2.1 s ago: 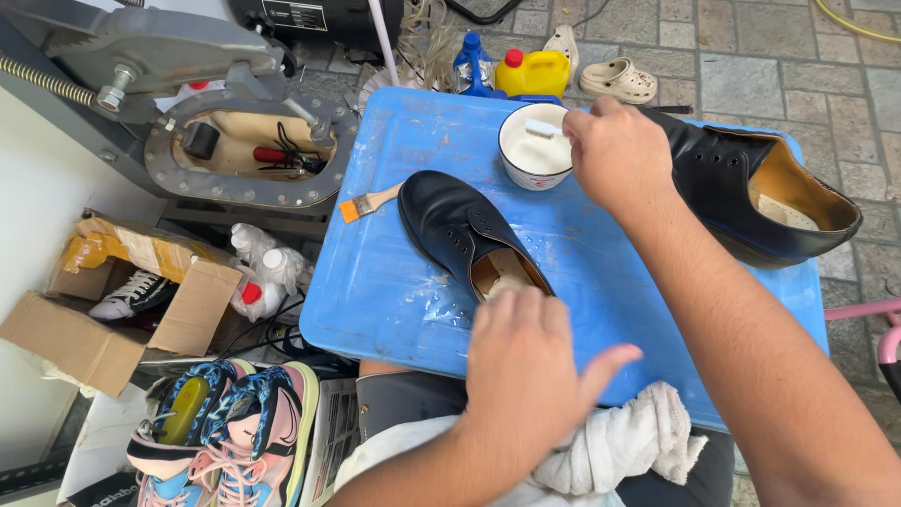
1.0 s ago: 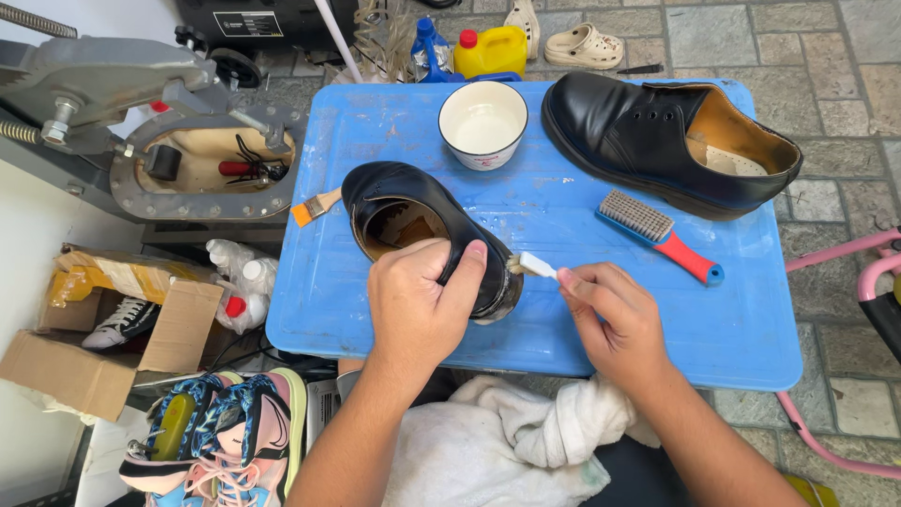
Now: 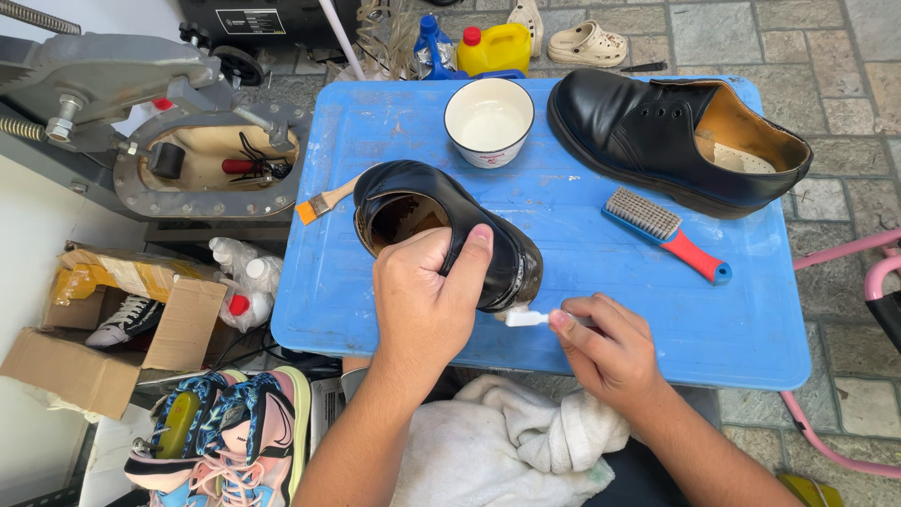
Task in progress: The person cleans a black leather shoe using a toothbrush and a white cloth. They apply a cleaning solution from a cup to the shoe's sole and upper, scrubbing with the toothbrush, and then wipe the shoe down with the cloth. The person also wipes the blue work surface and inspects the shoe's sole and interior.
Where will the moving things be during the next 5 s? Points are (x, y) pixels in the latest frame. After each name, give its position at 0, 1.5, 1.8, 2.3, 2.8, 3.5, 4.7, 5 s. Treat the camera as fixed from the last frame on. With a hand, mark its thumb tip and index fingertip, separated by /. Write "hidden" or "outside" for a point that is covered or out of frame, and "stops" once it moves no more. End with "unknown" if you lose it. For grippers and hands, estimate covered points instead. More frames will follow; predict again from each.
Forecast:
black leather shoe: (442, 220) (400, 263) (408, 264) (386, 260) (383, 264) (387, 265) (380, 245) (380, 244)
white toothbrush: (536, 318) (498, 326) (499, 310) (482, 327) (475, 326) (466, 317) (495, 101) (496, 95)
left hand: (484, 228)/(457, 277) (449, 352)/(426, 339) (441, 333)/(394, 282) (413, 315)/(403, 283) (398, 298)/(381, 270) (406, 293)/(390, 267) (410, 290)/(383, 252) (410, 291)/(383, 253)
right hand: (552, 322)/(552, 309) (526, 332)/(521, 327) (519, 319)/(519, 317) (505, 334)/(502, 328) (503, 333)/(496, 326) (500, 326)/(487, 316) (522, 111)/(519, 104) (515, 107)/(516, 103)

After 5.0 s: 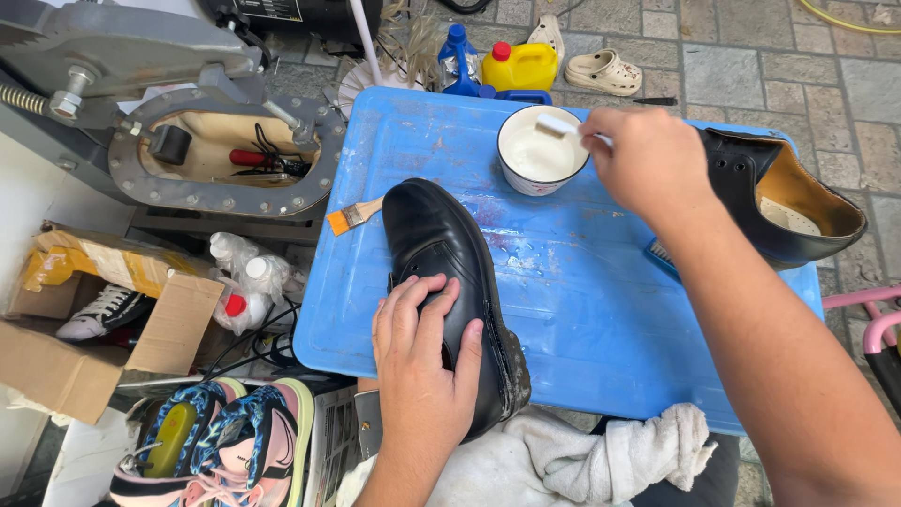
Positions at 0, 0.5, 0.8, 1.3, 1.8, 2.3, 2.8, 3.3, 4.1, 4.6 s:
white toothbrush: (567, 128) (558, 253) (530, 322) (520, 294) (518, 279) (518, 279) (525, 310) (544, 403) (513, 279) (519, 332)
right hand: (586, 144)/(587, 140) (587, 266)/(591, 262) (561, 334)/(550, 321) (550, 310)/(547, 303) (542, 296)/(546, 292) (541, 301)/(545, 300) (549, 328)/(551, 327) (564, 409)/(564, 398) (538, 293)/(539, 289) (546, 349)/(541, 337)

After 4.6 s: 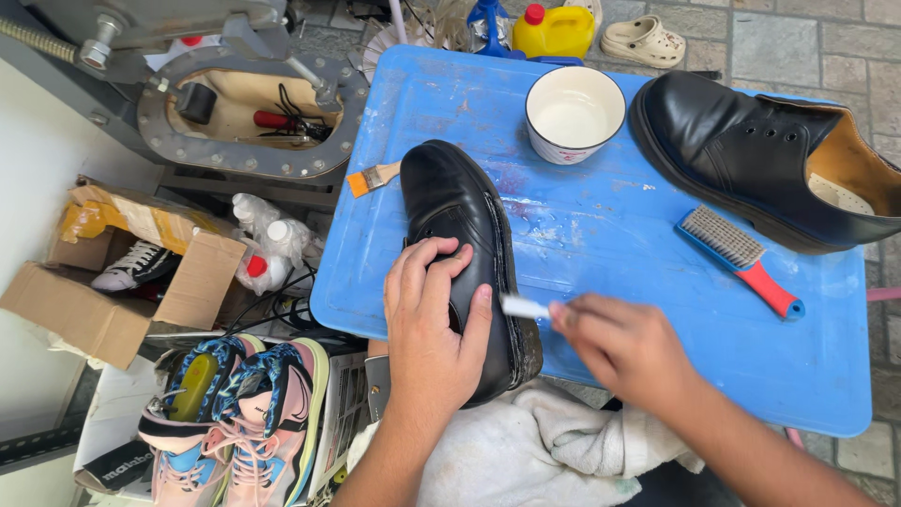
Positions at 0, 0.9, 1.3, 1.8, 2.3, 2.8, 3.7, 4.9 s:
black leather shoe: (467, 245) (482, 249) (477, 252) (477, 252) (478, 254) (479, 251) (507, 254) (524, 223)
white toothbrush: (536, 310) (558, 340) (553, 378) (550, 378) (549, 319) (545, 310) (581, 356) (604, 342)
left hand: (487, 292)/(467, 255) (508, 287)/(491, 263) (494, 293)/(477, 268) (493, 291)/(476, 267) (495, 292)/(479, 265) (496, 291)/(491, 265) (558, 357)/(511, 369) (606, 307)/(557, 326)
right hand: (564, 328)/(560, 316) (575, 358)/(581, 352) (573, 389)/(572, 380) (576, 374)/(566, 366) (566, 333)/(570, 328) (562, 329)/(566, 326) (597, 362)/(599, 349) (620, 343)/(630, 338)

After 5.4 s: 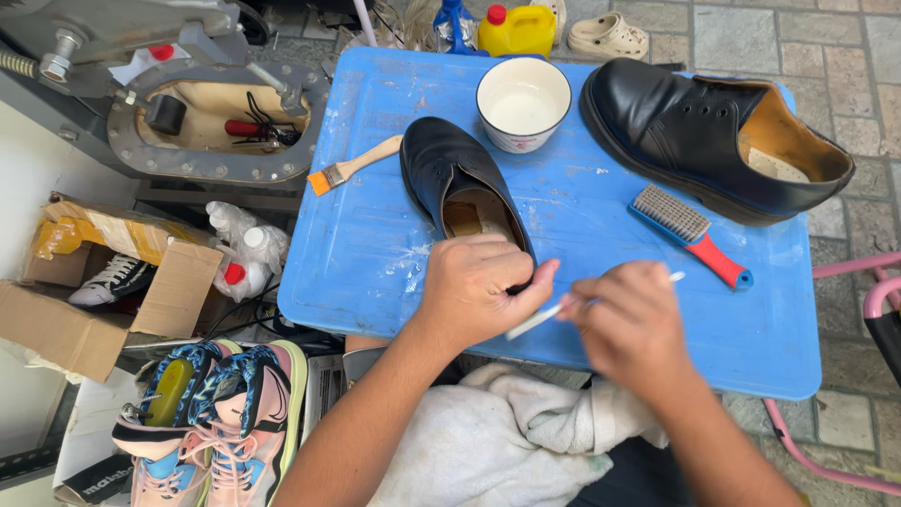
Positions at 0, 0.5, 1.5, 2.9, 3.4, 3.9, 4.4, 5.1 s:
black leather shoe: (465, 194) (440, 242) (427, 237) (456, 237) (456, 237) (457, 231) (459, 232) (481, 251)
white toothbrush: (549, 314) (497, 307) (478, 292) (544, 247) (515, 265) (547, 250) (537, 264) (590, 250)
left hand: (556, 265)/(509, 292) (458, 329)/(407, 350) (459, 303)/(432, 297) (435, 244)/(401, 250) (446, 247)/(404, 253) (436, 240)/(395, 249) (434, 240)/(376, 255) (460, 257)/(400, 259)
right hand: (562, 315)/(567, 313) (514, 298)/(517, 299) (502, 286)/(500, 288) (562, 256)/(567, 239) (529, 270)/(549, 266) (562, 255)/(573, 250) (546, 283)/(551, 283) (601, 253)/(607, 249)

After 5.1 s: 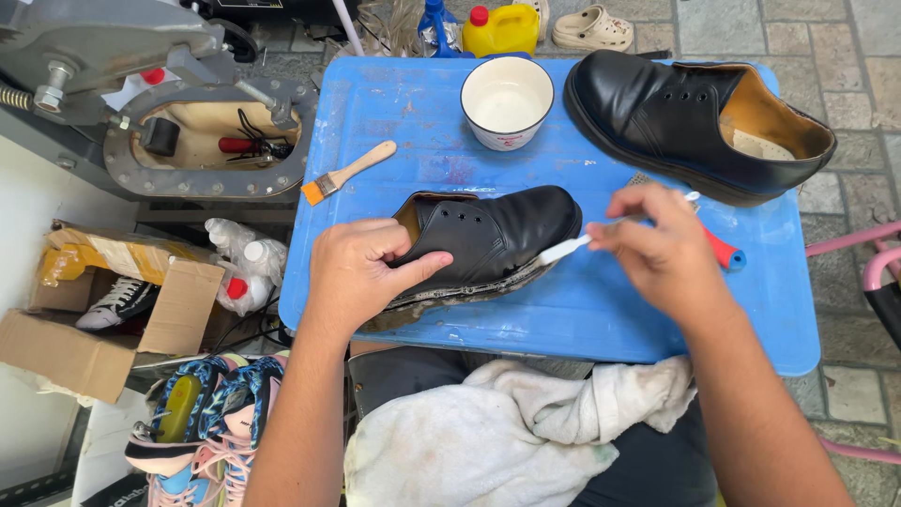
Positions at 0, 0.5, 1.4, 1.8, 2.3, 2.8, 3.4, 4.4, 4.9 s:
black leather shoe: (467, 251) (460, 239) (455, 236) (461, 236) stops
white toothbrush: (576, 244) (521, 271) (444, 283) (488, 282) (585, 243) (556, 270) (562, 261) (585, 253) (584, 244)
left hand: (447, 258)/(388, 263) (432, 244)/(371, 251) (439, 249)/(374, 255) (440, 251)/(376, 254) (434, 243)/(371, 244) (426, 234)/(367, 238) stops
right hand: (587, 246)/(592, 241) (542, 282)/(544, 286) (497, 304)/(467, 288) (538, 298)/(514, 284) (615, 257)/(607, 245) (589, 287)/(584, 275) (592, 283)/(591, 276) stops

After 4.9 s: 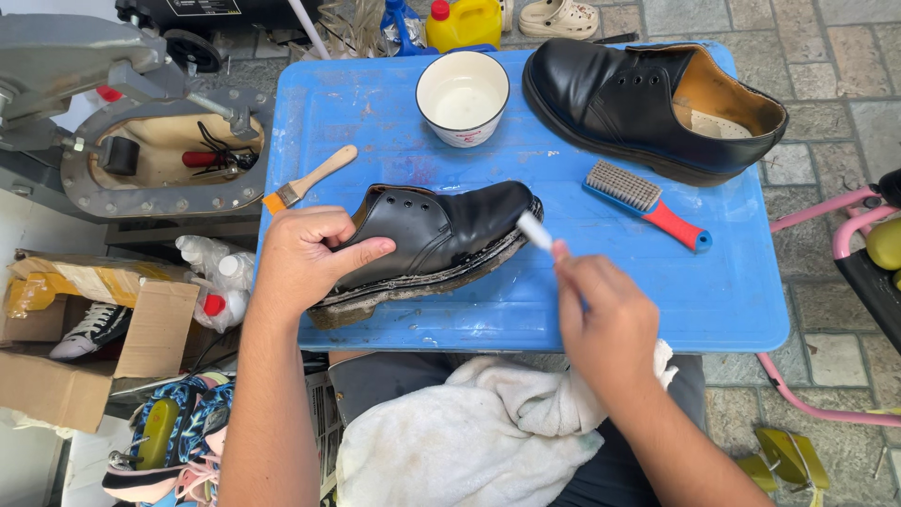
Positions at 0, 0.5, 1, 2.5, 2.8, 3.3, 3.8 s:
black leather shoe: (422, 244) (422, 241) (419, 242) (428, 252) (438, 269) (436, 281) (435, 281)
white toothbrush: (542, 237) (510, 268) (525, 247) (565, 226) (551, 205) (545, 214) (549, 222)
left hand: (387, 246)/(326, 253) (386, 242)/(334, 246) (389, 245)/(389, 206) (399, 260)/(391, 225) (428, 294)/(415, 268) (436, 319)/(422, 287) (435, 320)/(421, 287)
right hand: (559, 276)/(554, 264) (541, 292)/(537, 285) (550, 273)/(547, 265) (582, 251)/(582, 233) (569, 229)/(566, 217) (561, 238)/(559, 224) (565, 240)/(562, 228)

